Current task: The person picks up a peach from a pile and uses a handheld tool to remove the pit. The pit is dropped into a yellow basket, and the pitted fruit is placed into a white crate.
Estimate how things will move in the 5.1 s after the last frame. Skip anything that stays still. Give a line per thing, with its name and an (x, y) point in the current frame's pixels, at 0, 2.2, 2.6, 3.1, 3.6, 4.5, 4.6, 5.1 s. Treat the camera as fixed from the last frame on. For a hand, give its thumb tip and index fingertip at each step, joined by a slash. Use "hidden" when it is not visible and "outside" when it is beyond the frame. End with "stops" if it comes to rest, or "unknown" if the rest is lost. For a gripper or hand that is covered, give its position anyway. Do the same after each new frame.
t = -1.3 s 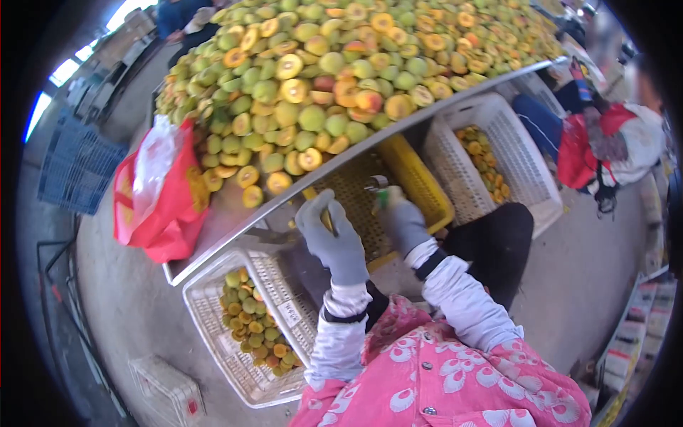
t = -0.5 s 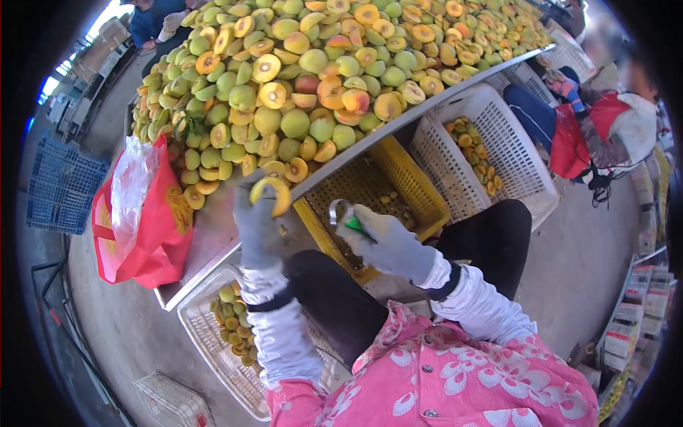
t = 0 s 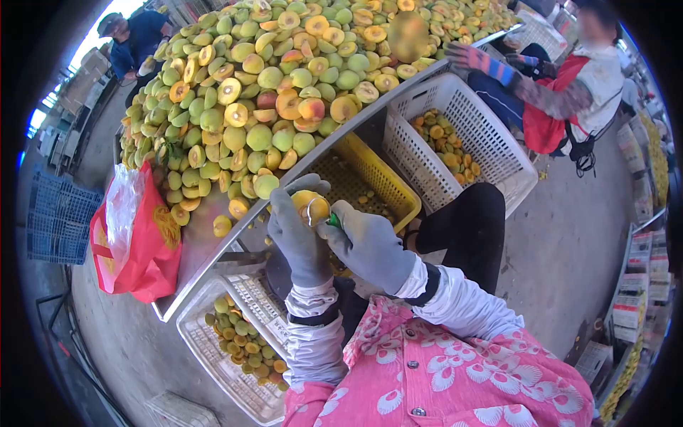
green-handled pitting tool: (328, 218) (364, 217) (381, 176) (365, 134) (364, 156) (364, 154) (355, 154) (345, 194)
yellow peach half: hidden hidden hidden hidden hidden (241, 119) (253, 134) (331, 175)
left hand: (276, 193)/(312, 181) (341, 268)/(328, 256) (426, 258)/(424, 256) (406, 215)/(407, 216) (415, 241)/(420, 240) (252, 116)/(233, 116) (261, 126)/(249, 131) (298, 160)/(334, 155)
right hand: (322, 227)/(335, 223) (362, 220)/(368, 219) (375, 185)/(380, 194) (358, 134)/(358, 152) (358, 164)/(360, 172) (362, 162)/(363, 166) (353, 161)/(356, 162) (346, 203)/(349, 204)

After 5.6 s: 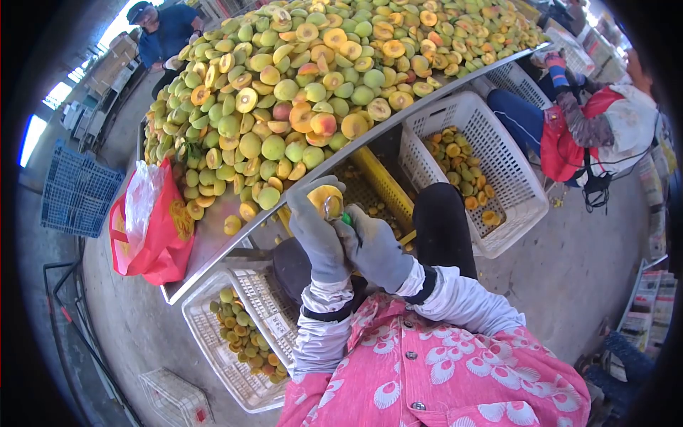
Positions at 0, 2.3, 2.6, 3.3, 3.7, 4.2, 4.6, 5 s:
green-handled pitting tool: (340, 215) (324, 187) (310, 229) (333, 225) (333, 228) (323, 222) (325, 225) (331, 220)
yellow peach half: (233, 224) hidden hidden (309, 208) (303, 204) (299, 205) (308, 194) (334, 193)
left hand: (292, 191)/(324, 183) (233, 213)/(227, 214) (283, 211)/(294, 214) (309, 209)/(296, 194) (278, 200)/(312, 191) (273, 201)/(307, 187) (290, 190)/(316, 186) (320, 175)/(332, 184)
right hand: (334, 224)/(341, 220) (309, 193)/(304, 198) (306, 242)/(311, 250) (326, 231)/(335, 235) (324, 241)/(337, 236) (318, 234)/(328, 225) (315, 235)/(318, 233) (320, 233)/(321, 251)

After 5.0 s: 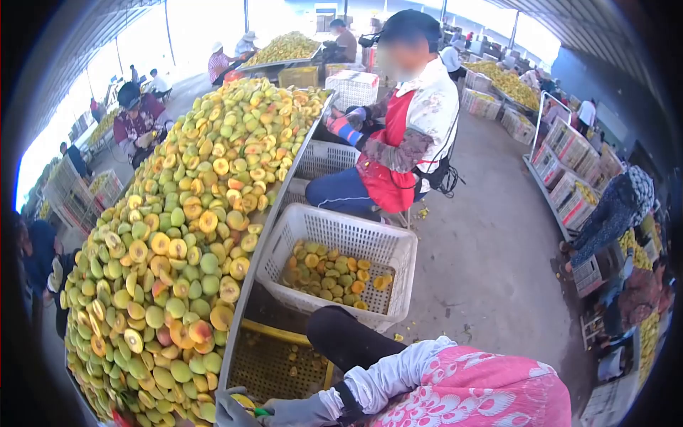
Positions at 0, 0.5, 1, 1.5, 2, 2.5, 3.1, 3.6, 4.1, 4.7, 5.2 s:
green-handled pitting tool: (259, 411) (252, 407) (261, 416) (260, 408) (260, 402) (266, 392) (264, 397) (262, 402) (266, 400) (255, 407) (255, 417)
yellow peach half: (242, 402) (232, 404) (245, 407) (243, 413) (244, 416) outside hidden hidden hidden hidden hidden
yellow peach half: outside outside outside outside outside outside outside (243, 420) (242, 409) stops
left hand: (224, 391)/(238, 387) (208, 398)/(228, 384) (221, 389)/(247, 388) (221, 407)/(245, 402) (226, 412)/(237, 403) outside outside (229, 420)/(230, 407) (239, 418)/(229, 397) (215, 413)/(224, 392) (213, 406)/(229, 397)
right hand: (260, 425)/outside (258, 420)/(256, 412) outside (270, 425)/outside (263, 411)/(267, 401) (268, 399)/(278, 398) (315, 413)/(306, 400) (266, 412)/(275, 408) (263, 408)/(274, 410) (254, 417)/(262, 408) (251, 423)/outside

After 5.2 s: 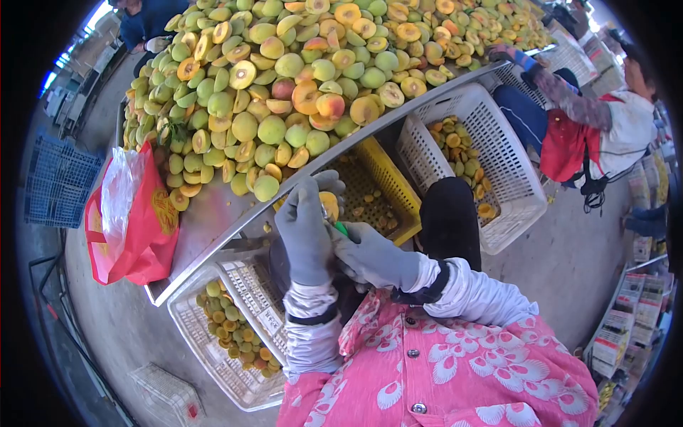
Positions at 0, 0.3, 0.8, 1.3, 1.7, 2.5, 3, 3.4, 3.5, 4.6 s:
green-handled pitting tool: (337, 225) (337, 228) (338, 223) (335, 225) (333, 221) (362, 206) (359, 215) (339, 214) (325, 213) (330, 230)
yellow peach half: hidden hidden hidden hidden hidden hidden hidden (226, 193) (259, 200) (320, 212)
left hand: (307, 180)/(333, 183) (313, 178)/(336, 188) (316, 172)/(341, 181) (312, 167)/(345, 178) (309, 178)/(339, 186) (261, 236)/(254, 237) (243, 193)/(234, 177) (227, 200)/(221, 190) (251, 201)/(256, 186) (298, 182)/(324, 190)
right hand: (328, 229)/(331, 244) (329, 233)/(337, 263) (323, 227)/(333, 257) (323, 230)/(341, 260) (328, 228)/(347, 256) (357, 209)/(366, 207) (351, 222)/(355, 221) (332, 223)/(337, 227) (319, 221)/(325, 227) (320, 239)/(326, 241)

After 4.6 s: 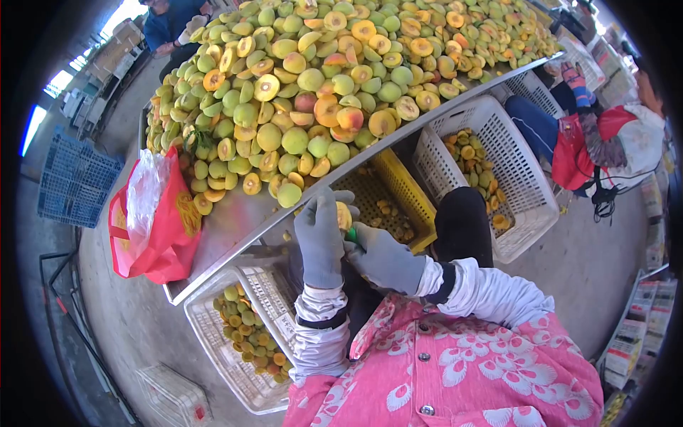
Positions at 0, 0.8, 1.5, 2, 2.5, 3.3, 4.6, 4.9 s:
green-handled pitting tool: (350, 233) (346, 233) (380, 222) (361, 214) (339, 217) (341, 240) (340, 232) (342, 229)
yellow peach half: (341, 216) (326, 214) (229, 298) hidden hidden hidden hidden hidden
yellow peach half: (252, 184) (252, 184) (252, 184) (250, 180) (312, 229) (327, 224) (332, 215) (333, 215)
left hand: (321, 187)/(345, 196) (307, 201)/(331, 198) (233, 281)/(226, 280) (262, 185)/(249, 180) (313, 220)/(315, 201) (294, 213)/(319, 190) (312, 189)/(336, 193) (315, 191)/(336, 192)
right hand: (341, 241)/(346, 243) (338, 234)/(349, 262) (377, 226)/(387, 222) (355, 224)/(363, 222) (323, 232)/(327, 229) (334, 250)/(341, 241) (330, 244)/(338, 261) (339, 243)/(351, 264)

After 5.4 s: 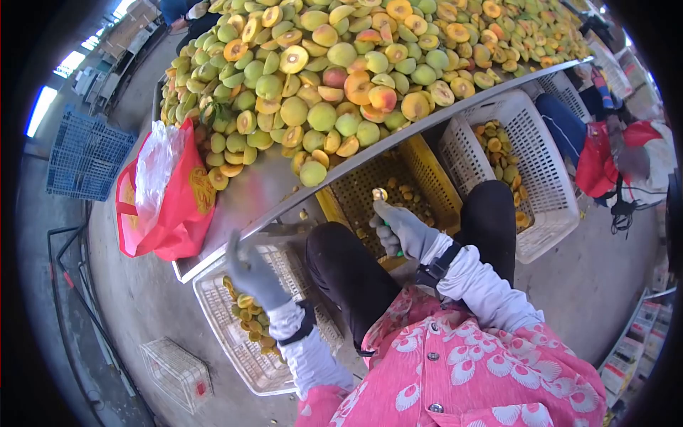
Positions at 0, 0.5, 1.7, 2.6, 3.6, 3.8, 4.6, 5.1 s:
green-handled pitting tool: (383, 209) (374, 202) (375, 221) (367, 215) (371, 219) stops
yellow peach half: (299, 162) (273, 168) (358, 208) (356, 200) (362, 199) (364, 203) (376, 207) (364, 196)
left hand: (249, 245)/(238, 233) (267, 164)/(268, 160) (331, 193)/(357, 176) (333, 186)/(353, 169) (352, 175)/(369, 168) (342, 169)/(368, 178) (361, 175)/(382, 192) (347, 171)/(370, 176)
right hand: (380, 203)/(377, 231) (367, 204)/(372, 231) (368, 228)/(380, 220) (357, 222)/(364, 220) (359, 232)/(371, 257) (361, 232)/(372, 255) (366, 235)/(384, 254) (368, 232)/(374, 234)

